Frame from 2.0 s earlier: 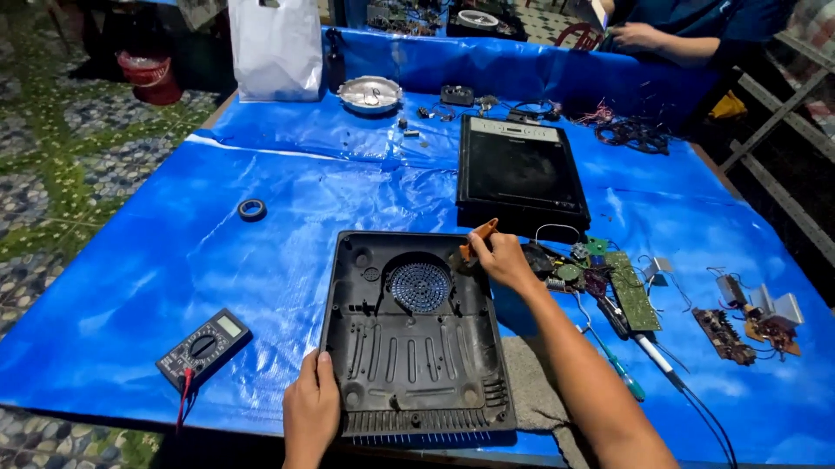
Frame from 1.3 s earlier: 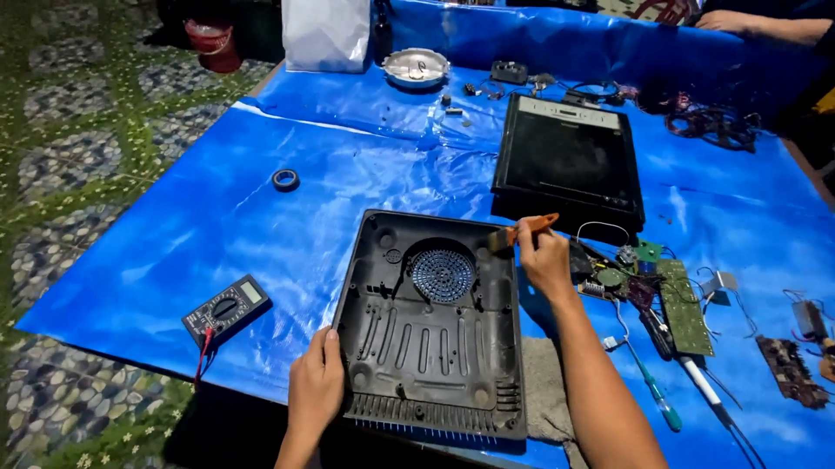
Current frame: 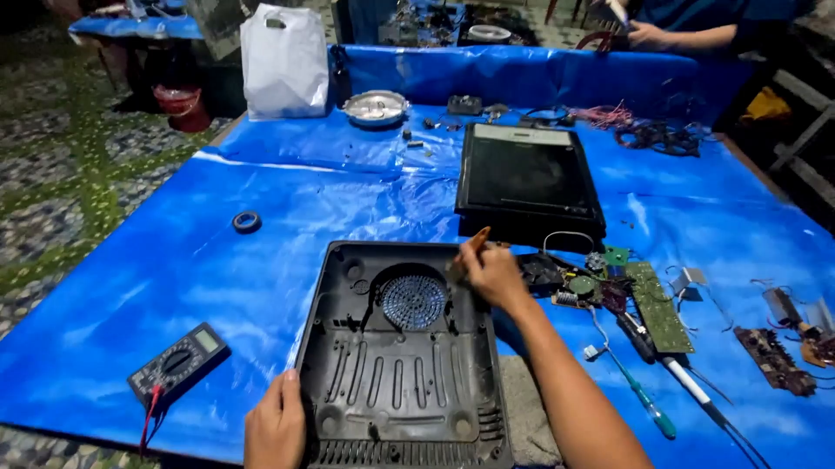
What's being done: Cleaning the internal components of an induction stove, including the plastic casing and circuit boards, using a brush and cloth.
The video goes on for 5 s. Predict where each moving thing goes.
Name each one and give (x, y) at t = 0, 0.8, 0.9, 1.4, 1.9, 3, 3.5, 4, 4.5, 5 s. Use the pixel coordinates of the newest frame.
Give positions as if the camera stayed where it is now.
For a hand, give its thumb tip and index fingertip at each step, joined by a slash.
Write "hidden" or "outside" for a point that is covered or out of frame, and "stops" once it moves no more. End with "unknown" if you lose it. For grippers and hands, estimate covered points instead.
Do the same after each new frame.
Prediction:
left hand: (290, 371)/(302, 380) (290, 369)/(303, 395) (290, 370)/(302, 399) (288, 372)/(302, 391) (286, 372)/(299, 404) (290, 372)/(294, 376) (289, 373)/(298, 379) (290, 372)/(298, 381) (289, 373)/(301, 386) (292, 373)/(297, 376)
right hand: (463, 247)/(466, 267) (468, 244)/(475, 267) (468, 245)/(474, 269) (468, 247)/(478, 272) (468, 248)/(476, 273) (470, 247)/(482, 274) (469, 249)/(481, 275) (470, 247)/(479, 273) (472, 247)/(477, 271) (466, 252)/(465, 260)

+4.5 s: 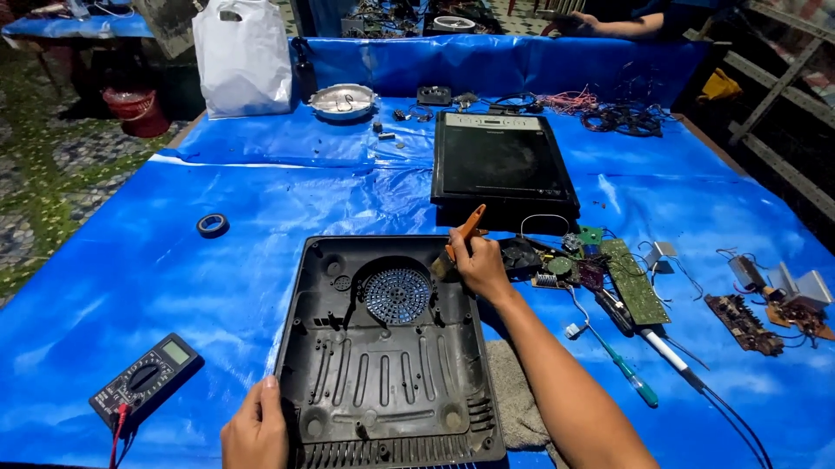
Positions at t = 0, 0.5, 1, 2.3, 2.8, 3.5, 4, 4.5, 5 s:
orange-handled brush: (461, 240) (454, 242) (455, 243) (344, 228) (351, 225) (458, 228) (458, 253) (458, 278) (450, 338)
left hand: (269, 377)/(282, 390) (271, 377)/(277, 381) (275, 387)/(283, 377) (278, 392)/(287, 379) (279, 391)/(286, 377) (278, 394)/(285, 379) (276, 396)/(282, 380) (275, 398)/(279, 381) (269, 401)/(279, 389)
right hand: (451, 235)/(457, 259) (446, 240)/(445, 248) (447, 240)/(457, 262) (331, 229)/(350, 245) (336, 225)/(359, 245) (445, 225)/(464, 239) (445, 252)/(455, 263) (444, 281)/(449, 291) (438, 342)/(454, 363)

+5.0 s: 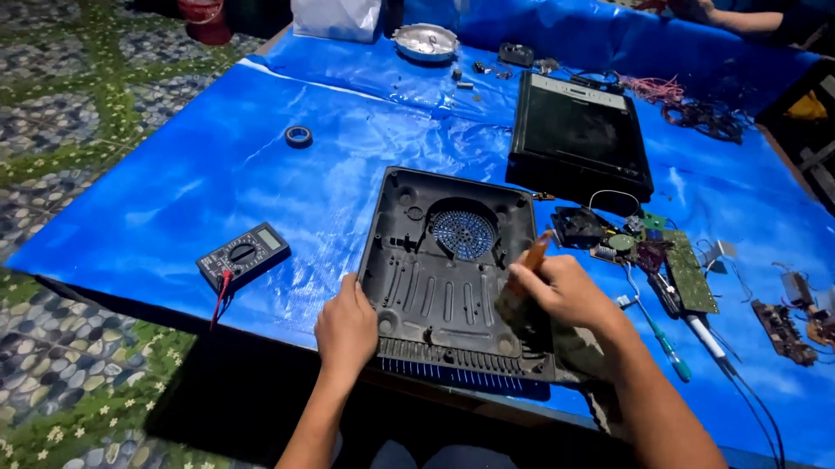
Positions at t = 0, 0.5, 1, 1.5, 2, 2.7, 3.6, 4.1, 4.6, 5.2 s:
orange-handled brush: (526, 270) (528, 271) (521, 268) (518, 293) (530, 278) (538, 288) (530, 276) (592, 250) (583, 281) (583, 281)
gray cleaning cloth: (578, 354) (578, 354) (578, 354) (578, 354) (578, 354) (578, 354) (578, 354) (578, 354) (578, 354) (576, 302)
right hand: (515, 270)/(524, 293) (507, 278)/(526, 302) (510, 267)/(511, 292) (506, 290)/(516, 310) (515, 279)/(517, 299) (523, 288)/(539, 316) (511, 282)/(527, 310) (598, 260)/(612, 246) (590, 333)/(604, 311) (582, 277)/(586, 265)

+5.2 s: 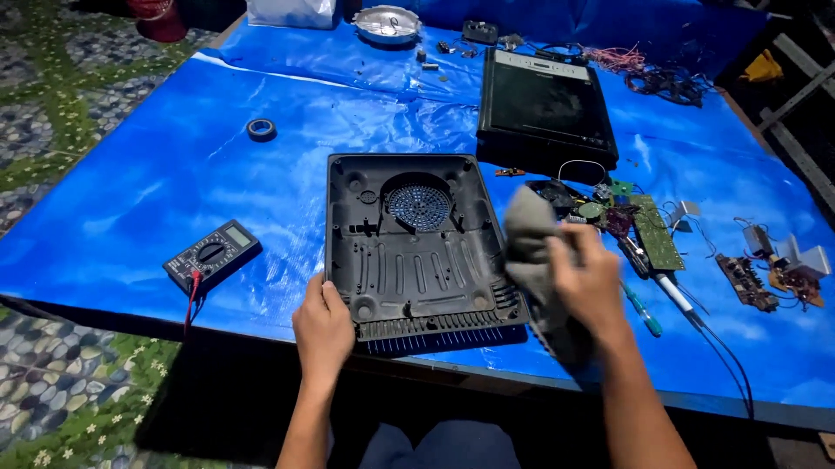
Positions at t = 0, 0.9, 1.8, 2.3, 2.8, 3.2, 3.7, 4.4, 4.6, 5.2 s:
gray cleaning cloth: (540, 267) (498, 282) (499, 287) (496, 282) (495, 281) (497, 298) (506, 291) (506, 292) (512, 288) (502, 254)
right hand: (549, 244)/(552, 233) (466, 298)/(469, 274) (459, 297)/(468, 276) (459, 288)/(466, 271) (449, 276)/(462, 254) (459, 308)/(468, 287) (442, 292)/(451, 267) (440, 292)/(451, 272) (438, 296)/(454, 263) (435, 258)/(458, 240)

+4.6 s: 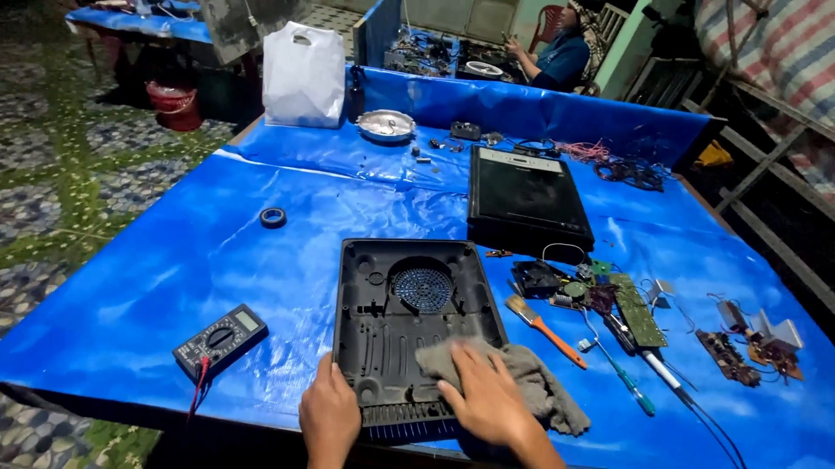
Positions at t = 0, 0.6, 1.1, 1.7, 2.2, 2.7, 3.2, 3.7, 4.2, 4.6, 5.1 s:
gray cleaning cloth: (509, 375) (495, 353) (495, 351) (493, 357) (491, 353) (483, 351) (513, 375) (488, 321) (474, 293) (477, 297) (506, 311)
right hand: (438, 380)/(452, 345) (435, 342)/(455, 322) (438, 343)/(457, 322) (429, 354)/(461, 326) (433, 346)/(457, 324) (443, 367)/(448, 334) (434, 373)/(465, 344) (488, 307)/(480, 306) (437, 288)/(461, 277) (476, 306)/(477, 301) (438, 302)/(460, 283)

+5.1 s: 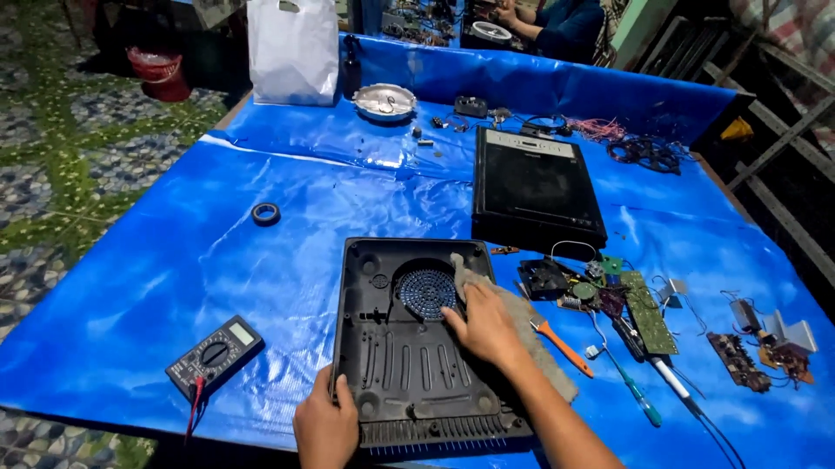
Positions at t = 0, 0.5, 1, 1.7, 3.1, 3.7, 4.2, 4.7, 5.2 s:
black plastic stove casing: (421, 340) (424, 331) (428, 338) (435, 341) (424, 331) (423, 327) (424, 328) (420, 326) (424, 321)
gray cleaning cloth: (513, 319) (518, 317) (524, 329) (534, 369) (360, 256) (359, 262) (362, 264) (395, 321) (390, 307)
right hand: (442, 309)/(465, 287) (442, 327)/(473, 279) (446, 335)/(476, 294) (483, 382)/(489, 343) (331, 282)/(357, 270) (330, 295)/(351, 275) (338, 303)/(358, 282) (365, 275)/(365, 278) (372, 275)/(370, 264)

